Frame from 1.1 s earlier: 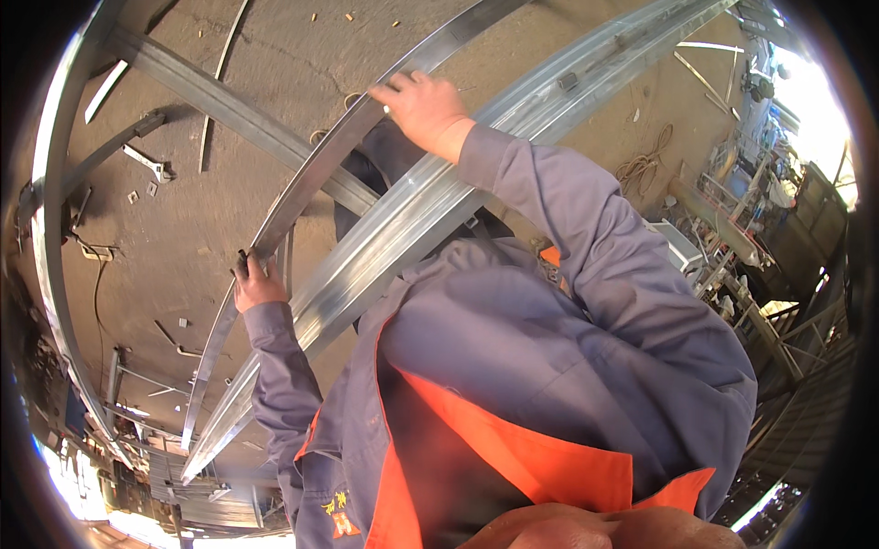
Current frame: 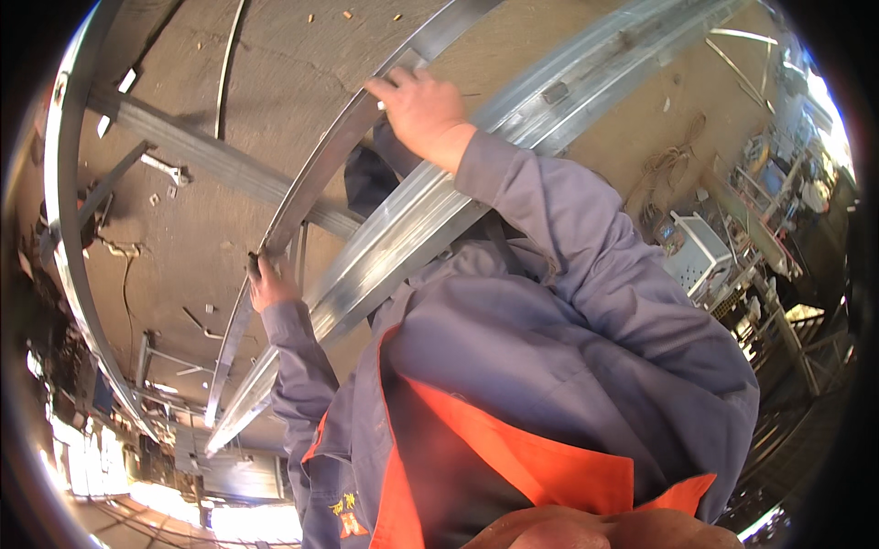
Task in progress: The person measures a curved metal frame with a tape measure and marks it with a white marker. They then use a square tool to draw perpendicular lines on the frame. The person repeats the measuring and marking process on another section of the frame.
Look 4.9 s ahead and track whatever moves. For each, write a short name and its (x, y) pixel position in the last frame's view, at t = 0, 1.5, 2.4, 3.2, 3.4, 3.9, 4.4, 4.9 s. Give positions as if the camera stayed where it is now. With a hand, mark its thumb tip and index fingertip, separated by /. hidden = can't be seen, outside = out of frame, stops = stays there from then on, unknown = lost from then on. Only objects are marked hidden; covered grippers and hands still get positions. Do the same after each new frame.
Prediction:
long steel square tube: (330, 154) (324, 152) (335, 138) (340, 129) (343, 124) (325, 150) stops
white marker pen: (382, 106) (396, 88) (385, 100) (433, 54) (435, 54) (452, 44) (461, 33) (454, 30)
right hand: (394, 102)/(373, 83) (398, 91)/(381, 65) (400, 99)/(376, 67) (429, 62)/(425, 50) (430, 59)/(424, 50) (441, 53)/(438, 36) (448, 43)/(447, 23) (436, 40)/(451, 16)

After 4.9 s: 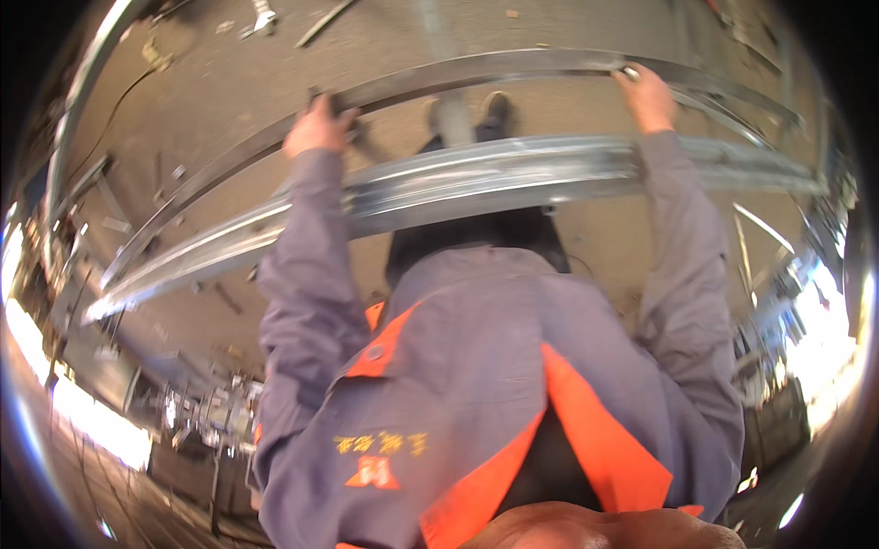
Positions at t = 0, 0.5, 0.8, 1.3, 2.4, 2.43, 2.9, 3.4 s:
long steel square tube: (483, 66) (506, 66) (501, 66) (497, 65) (494, 69) (491, 70) (479, 70) (476, 71)
green tape measure: hidden (391, 207) (408, 204) (403, 202) (406, 201) (408, 201) (414, 200) (416, 201)
white marker pen: (630, 73) (621, 84) (596, 91) (591, 86) (560, 84) (553, 84) (522, 86) (520, 86)
left hand: (356, 112)/(326, 98) (350, 176)/(352, 151) (376, 190)/(367, 161) (372, 192)/(360, 163) (379, 191)/(366, 163) (380, 191)/(367, 163) (389, 191)/(374, 164) (392, 193)/(377, 164)
right hand: (618, 68)/(631, 64) (624, 75)/(605, 75) (578, 91)/(575, 81) (569, 82)/(571, 71) (534, 86)/(533, 75) (528, 87)/(526, 76) (496, 90)/(498, 77) (495, 90)/(498, 79)

